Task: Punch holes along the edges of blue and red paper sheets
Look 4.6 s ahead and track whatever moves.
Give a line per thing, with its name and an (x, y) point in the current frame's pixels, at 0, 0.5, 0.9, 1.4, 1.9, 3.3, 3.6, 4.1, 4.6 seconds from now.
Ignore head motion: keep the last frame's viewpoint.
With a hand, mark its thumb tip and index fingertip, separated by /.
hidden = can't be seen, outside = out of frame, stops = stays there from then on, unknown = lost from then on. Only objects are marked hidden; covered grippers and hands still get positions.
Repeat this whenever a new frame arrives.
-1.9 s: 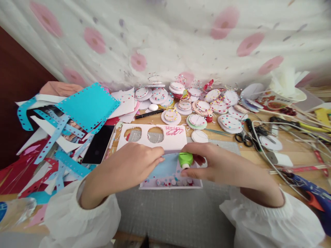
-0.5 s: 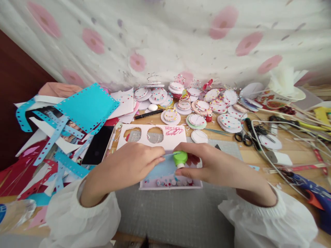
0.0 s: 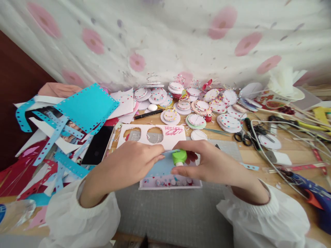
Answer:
green craft hole punch: (179, 158) (177, 159) (175, 162) (169, 166) (168, 160) (174, 158) (178, 166) (193, 158) (191, 160)
light blue paper sheet with punched edges: (160, 167) (159, 165) (159, 164) (157, 169) (156, 163) (148, 177) (148, 172) (151, 178) (152, 164)
left hand: (162, 155)/(156, 162) (158, 154)/(153, 162) (169, 192)/(167, 156) (177, 184)/(160, 165) (173, 185)/(158, 161) (155, 164)/(146, 170) (155, 159)/(146, 166) (161, 166)/(157, 169) unknown
right hand: (172, 171)/(174, 161) (169, 168)/(174, 162) (168, 172)/(174, 165) (167, 174)/(172, 172) (164, 168)/(171, 167) (170, 168)/(171, 160) (178, 177)/(177, 167) (176, 162)/(172, 163) (173, 167)/(174, 170)

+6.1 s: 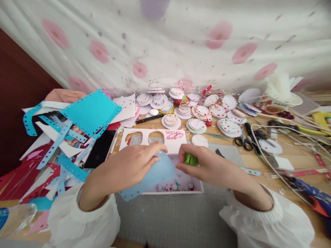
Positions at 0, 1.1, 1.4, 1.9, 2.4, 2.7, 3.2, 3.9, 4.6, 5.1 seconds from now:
green craft hole punch: (191, 160) (179, 162) (176, 165) (174, 163) (173, 164) (169, 171) (169, 166) (178, 168) (179, 160) (181, 155)
light blue paper sheet with punched edges: (153, 176) (155, 176) (156, 177) (157, 174) (155, 166) (156, 172) (156, 167) (151, 177) (156, 176) (156, 176)
left hand: (158, 157)/(166, 154) (161, 161)/(163, 162) (163, 161)/(164, 161) (162, 158)/(165, 158) (174, 179)/(168, 154) (177, 194)/(160, 170) (172, 180)/(157, 166) (156, 165)/(150, 172) (161, 164)/(160, 166) (163, 161)/(160, 162)
right hand: (181, 165)/(183, 165) (177, 171)/(177, 163) (175, 175)/(172, 163) (170, 173)/(169, 158) (171, 172)/(169, 163) (174, 179)/(161, 171) (171, 171)/(163, 164) (180, 176)/(175, 170) (176, 173)/(175, 157) (180, 168)/(177, 151)

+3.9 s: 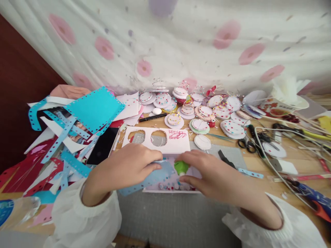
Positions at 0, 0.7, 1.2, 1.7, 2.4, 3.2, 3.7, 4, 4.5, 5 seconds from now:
green craft hole punch: (181, 167) (184, 160) (187, 154) (181, 163) (179, 165) (178, 166) (177, 165) (176, 165) (174, 163) (178, 163)
light blue paper sheet with punched edges: (154, 176) (160, 174) (160, 174) (155, 181) (163, 173) (163, 173) (162, 165) (164, 165) (164, 164) (163, 161)
left hand: (159, 164)/(153, 170) (166, 163)/(164, 165) (167, 160)/(164, 161) (168, 163)/(166, 164) (167, 160)/(169, 161) (169, 159)/(170, 163) (174, 180)/(174, 157) (178, 179)/(173, 161) (175, 173)/(169, 160) (167, 165)/(173, 155)
right hand: (184, 176)/(179, 169) (181, 172)/(180, 156) (185, 168)/(182, 150) (180, 176)/(178, 162) (175, 178)/(173, 164) (176, 172)/(172, 163) (179, 171)/(170, 163) (179, 171)/(173, 168) (176, 167)/(173, 164) (178, 170)/(173, 161)

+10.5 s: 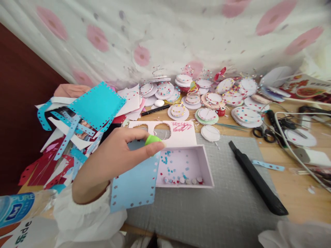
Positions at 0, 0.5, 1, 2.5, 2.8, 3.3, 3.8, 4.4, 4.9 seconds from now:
green craft hole punch: (153, 141) (154, 148) (142, 157) (163, 155) (164, 155) (165, 160) (166, 161) (170, 162) (172, 167)
light blue paper sheet with punched edges: (136, 178) (153, 199) (196, 220) (191, 191) (194, 192) (198, 192) (199, 191) (206, 200) (209, 209)
left hand: (162, 144)/(146, 154) (165, 148)/(159, 158) (142, 148)/(149, 149) (165, 154)/(168, 157) (169, 158)/(168, 156) (171, 171)/(170, 160) (175, 179)/(172, 158) (178, 169)/(175, 165) (176, 165)/(173, 166)

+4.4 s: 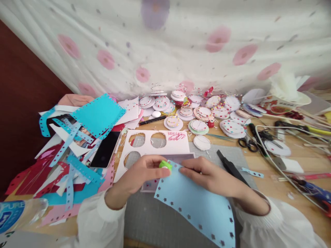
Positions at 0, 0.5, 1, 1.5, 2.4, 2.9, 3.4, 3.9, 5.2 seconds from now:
green craft hole punch: (165, 167) (167, 171) (166, 174) (166, 173) (173, 178) (173, 176) (161, 168) (151, 173) (141, 159)
light blue paper sheet with punched edges: (197, 201) (199, 209) (202, 206) (201, 205) (202, 211) (202, 213) (198, 196) (207, 196) (199, 190)
shallow pale pink box with confetti: (153, 183) (153, 183) (153, 183) (153, 183) (153, 183) (153, 183) (153, 183) (153, 183) (169, 157)
left hand: (172, 172)/(170, 170) (171, 169)/(168, 171) (174, 188)/(170, 170) (175, 185)/(169, 171) (180, 185)/(180, 175) (173, 181)/(180, 176) (167, 179)/(169, 161) (157, 181)/(159, 170) (133, 160)/(149, 151)
right hand: (179, 171)/(191, 182) (179, 172)/(191, 184) (183, 174)/(189, 184) (183, 171)/(186, 182) (175, 199)/(165, 163) (171, 191)/(164, 170) (184, 174)/(180, 172) (202, 171)/(203, 177) (204, 166)/(198, 159)

